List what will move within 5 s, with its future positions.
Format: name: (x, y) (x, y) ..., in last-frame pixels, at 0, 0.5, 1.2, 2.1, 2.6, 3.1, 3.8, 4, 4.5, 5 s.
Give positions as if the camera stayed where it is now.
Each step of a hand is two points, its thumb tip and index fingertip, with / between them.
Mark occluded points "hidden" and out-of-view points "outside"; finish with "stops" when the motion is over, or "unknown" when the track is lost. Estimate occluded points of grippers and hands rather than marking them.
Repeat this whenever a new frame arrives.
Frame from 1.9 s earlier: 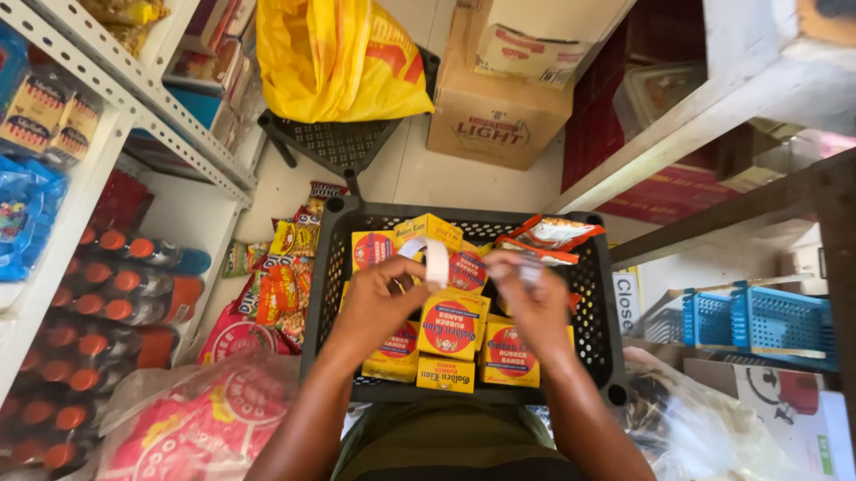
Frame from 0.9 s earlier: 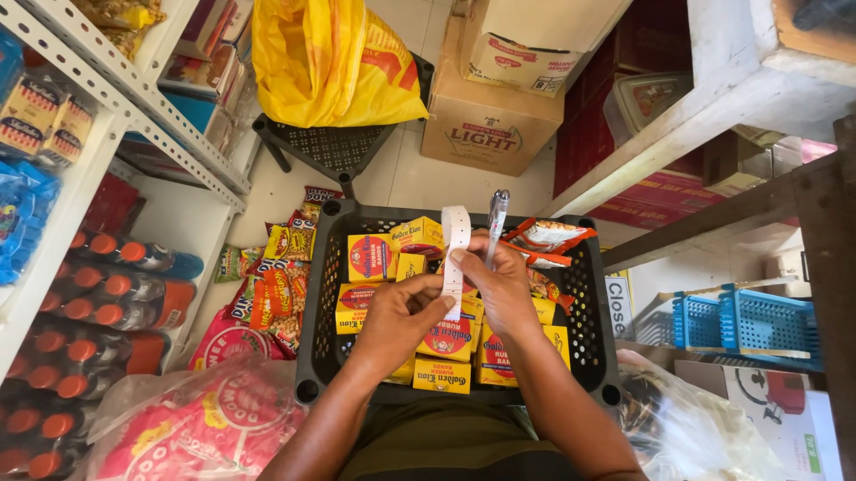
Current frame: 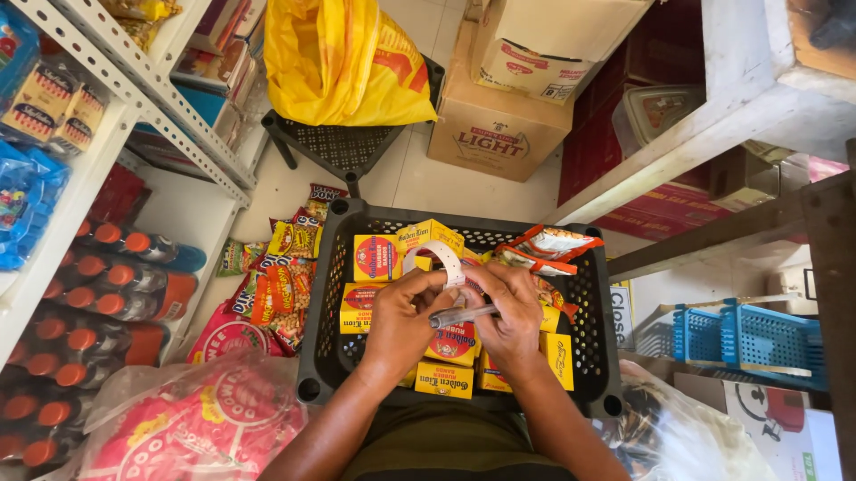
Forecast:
white price label roll: (436, 262) (442, 261) (412, 254) (359, 238) (364, 254) stops
clear ballpoint pen: (464, 314) (460, 322) (505, 317) (673, 306) (705, 344) (717, 340) (490, 274) (499, 267) (568, 285) (522, 245)
orange Nagaraya snack packet: (552, 295) (552, 295) (552, 295) (552, 295) (572, 306) (588, 296) (482, 316) (494, 304) (530, 280) (517, 284)
left hand: (456, 293)/(457, 283) (454, 297)/(457, 283) (418, 278)/(421, 267) (390, 275)/(384, 262) (552, 317)/(556, 304) (550, 268)/(559, 271) (533, 308)/(534, 293) (491, 264)/(525, 286) (532, 310)/(526, 271) (504, 264)/(502, 282)
right hand: (462, 288)/(468, 267) (462, 288)/(468, 280) (477, 287)/(476, 284) (614, 281)/(619, 278) (649, 312)/(652, 310) (656, 314)/(656, 311) (523, 245)/(526, 239) (524, 239)/(529, 231) (586, 239)/(594, 236) (553, 223)/(560, 215)

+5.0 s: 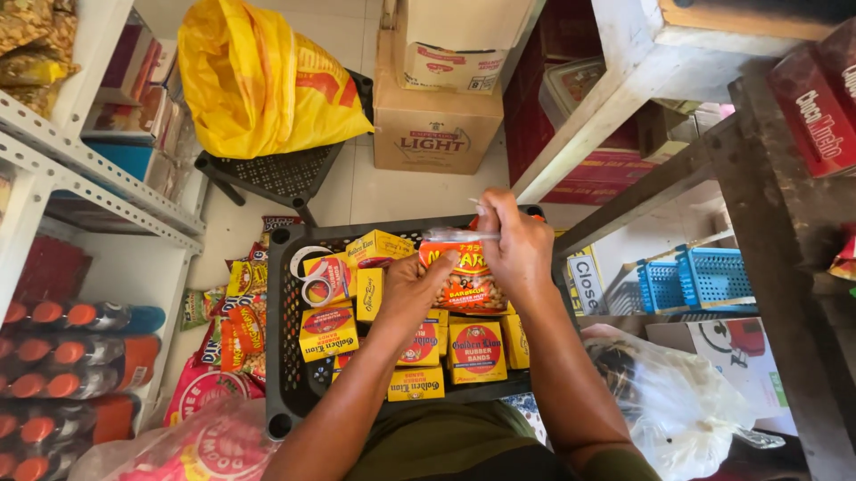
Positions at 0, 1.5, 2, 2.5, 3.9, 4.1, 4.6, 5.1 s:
clear ballpoint pen: (461, 235) (482, 242) (481, 238) (569, 281) (611, 285) (583, 291) (544, 289) (565, 287)
orange Nagaraya snack packet: (463, 274) (449, 262) (454, 260) (459, 263) (468, 268) (466, 266) (466, 270) (460, 263)
left hand: (451, 257)/(453, 274) (450, 261)/(456, 252) (450, 260)/(455, 254) (443, 261)/(455, 264) (460, 265)/(463, 269) (449, 259)/(461, 263) (455, 270)/(462, 282) (441, 264)/(461, 266)
right hand: (485, 208)/(489, 199) (469, 258)/(473, 247) (468, 256)/(508, 209) (529, 249)/(554, 227) (602, 253)/(558, 266) (538, 253)/(539, 253) (498, 260)/(496, 269) (496, 261)/(502, 265)

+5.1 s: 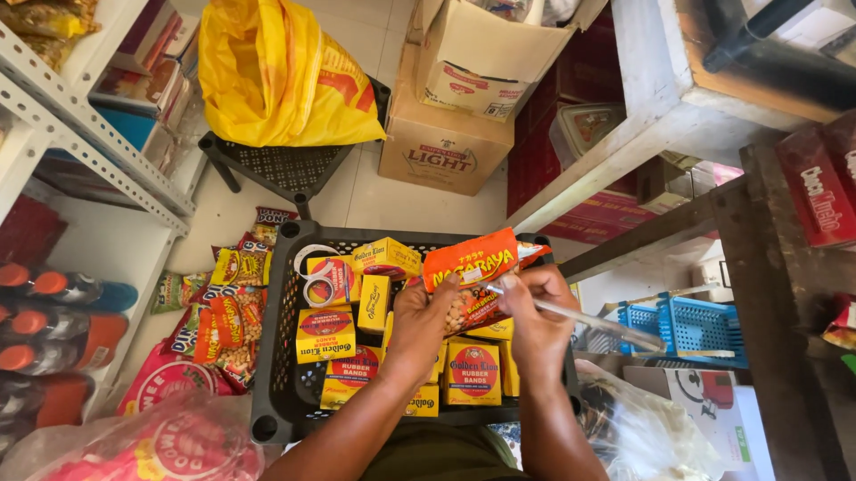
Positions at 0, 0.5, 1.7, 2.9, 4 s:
clear ballpoint pen: (572, 315) (566, 328) (561, 335) (556, 332) (595, 307)
orange Nagaraya snack packet: (473, 279) (474, 272) (472, 275) (467, 279) (177, 244)
left hand: (454, 277)/(473, 282) (453, 273)/(466, 284) (451, 279)/(467, 290) (447, 280)/(468, 283) (133, 263)/(147, 269)
right hand: (508, 282)/(513, 286) (496, 273)/(507, 280) (494, 275)/(505, 292) (494, 273)/(502, 289) (577, 270)/(553, 280)

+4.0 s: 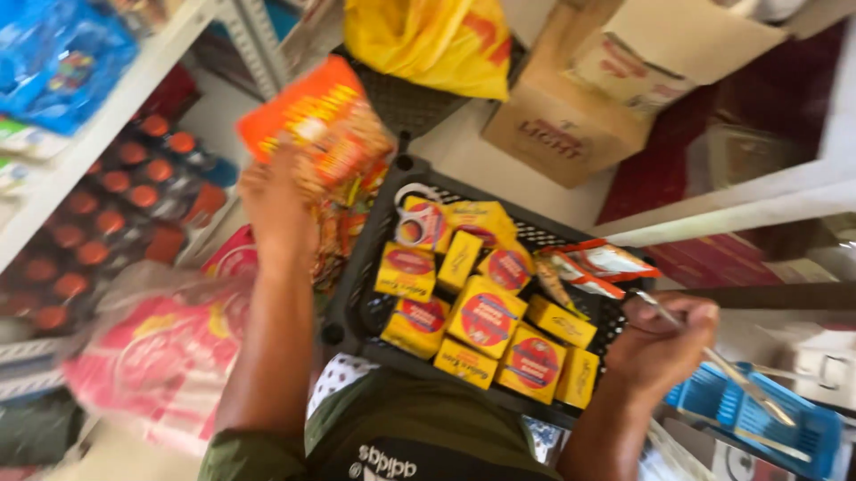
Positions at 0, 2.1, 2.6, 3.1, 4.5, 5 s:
clear ballpoint pen: (714, 358) (616, 307) (595, 303) (662, 312) hidden (680, 375)
yellow Nagaraya snack packet: (552, 283) (552, 283) (557, 274) (589, 285) (606, 318) (597, 306)
right hand: (711, 311)/(673, 311) (618, 324)/(618, 309) (595, 318)/(599, 307) (637, 303)/(636, 298) (649, 312)/(638, 310) (654, 323)/(647, 319)

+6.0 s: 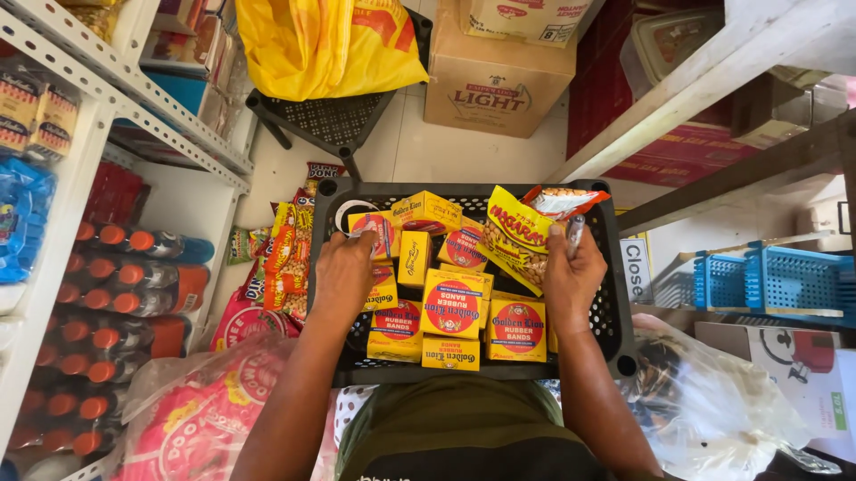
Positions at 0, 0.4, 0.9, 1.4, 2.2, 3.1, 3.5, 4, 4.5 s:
white price label roll: (356, 222) (366, 222) (456, 213) (443, 226) (442, 237) (444, 236) (440, 239) (351, 218) (362, 235)
clear ballpoint pen: (574, 237) (551, 220) (487, 305) (478, 304) (463, 311) (457, 310) (458, 318) (565, 265) (581, 199)
yellow Nagaraya snack packet: (519, 239) (510, 239) (503, 224) (503, 224) (503, 224) (503, 224) (503, 224) (503, 224) (503, 236)
left hand: (365, 261)/(374, 239) (369, 253)/(374, 234) (453, 247)/(458, 234) (460, 249)/(468, 248) (448, 243)/(458, 253) (455, 239)/(463, 254) (446, 236)/(454, 248) (380, 245)/(376, 249) (420, 241)/(412, 235)
right hand: (556, 227)/(551, 233) (551, 226)/(554, 216) (471, 253)/(474, 231) (473, 250)/(478, 230) (462, 253)/(469, 242) (469, 253)/(473, 248) (468, 255)/(471, 252) (552, 224)/(559, 222) (552, 229)/(554, 231)

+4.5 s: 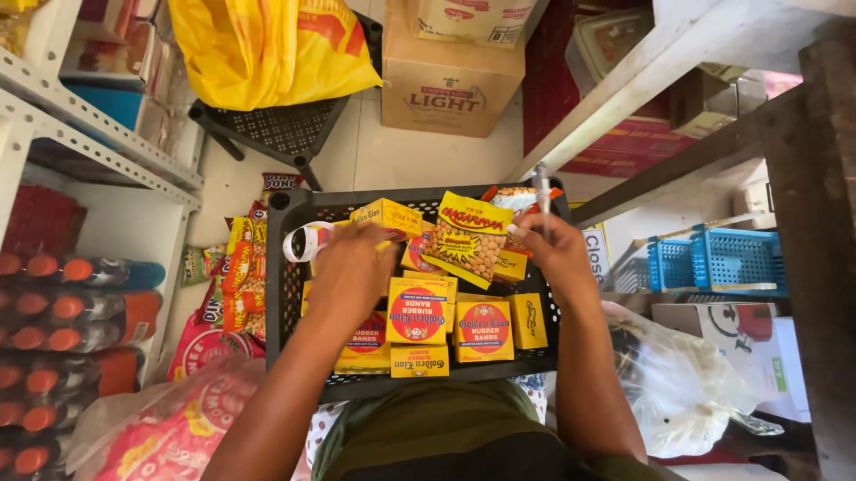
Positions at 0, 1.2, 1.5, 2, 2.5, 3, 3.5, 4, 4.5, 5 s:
clear ballpoint pen: (543, 198) (612, 200) (610, 211) (588, 222) (496, 241) (485, 219) (474, 223) (493, 224) (513, 227) (525, 223)
yellow Nagaraya snack packet: (468, 238) (513, 250) (506, 236) (490, 246) (479, 246) (474, 247) (476, 245) (474, 235) (492, 230) (496, 230)
left hand: (389, 248)/(380, 242) (502, 274)/(513, 208) (481, 218)/(490, 235) (488, 250)/(489, 239) (465, 228)/(471, 236) (471, 232)/(470, 245) (472, 236)/(473, 247) (470, 224)/(475, 229) (482, 225)/(489, 223) (480, 224)/(488, 227)
right hand: (518, 228)/(520, 230) (560, 236)/(563, 226) (546, 229)/(549, 227) (528, 233)/(530, 229) (499, 253)/(496, 234) (493, 235)/(491, 231) (494, 236)/(489, 226) (500, 228)/(508, 204) (495, 226)/(549, 169) (494, 222)/(556, 167)

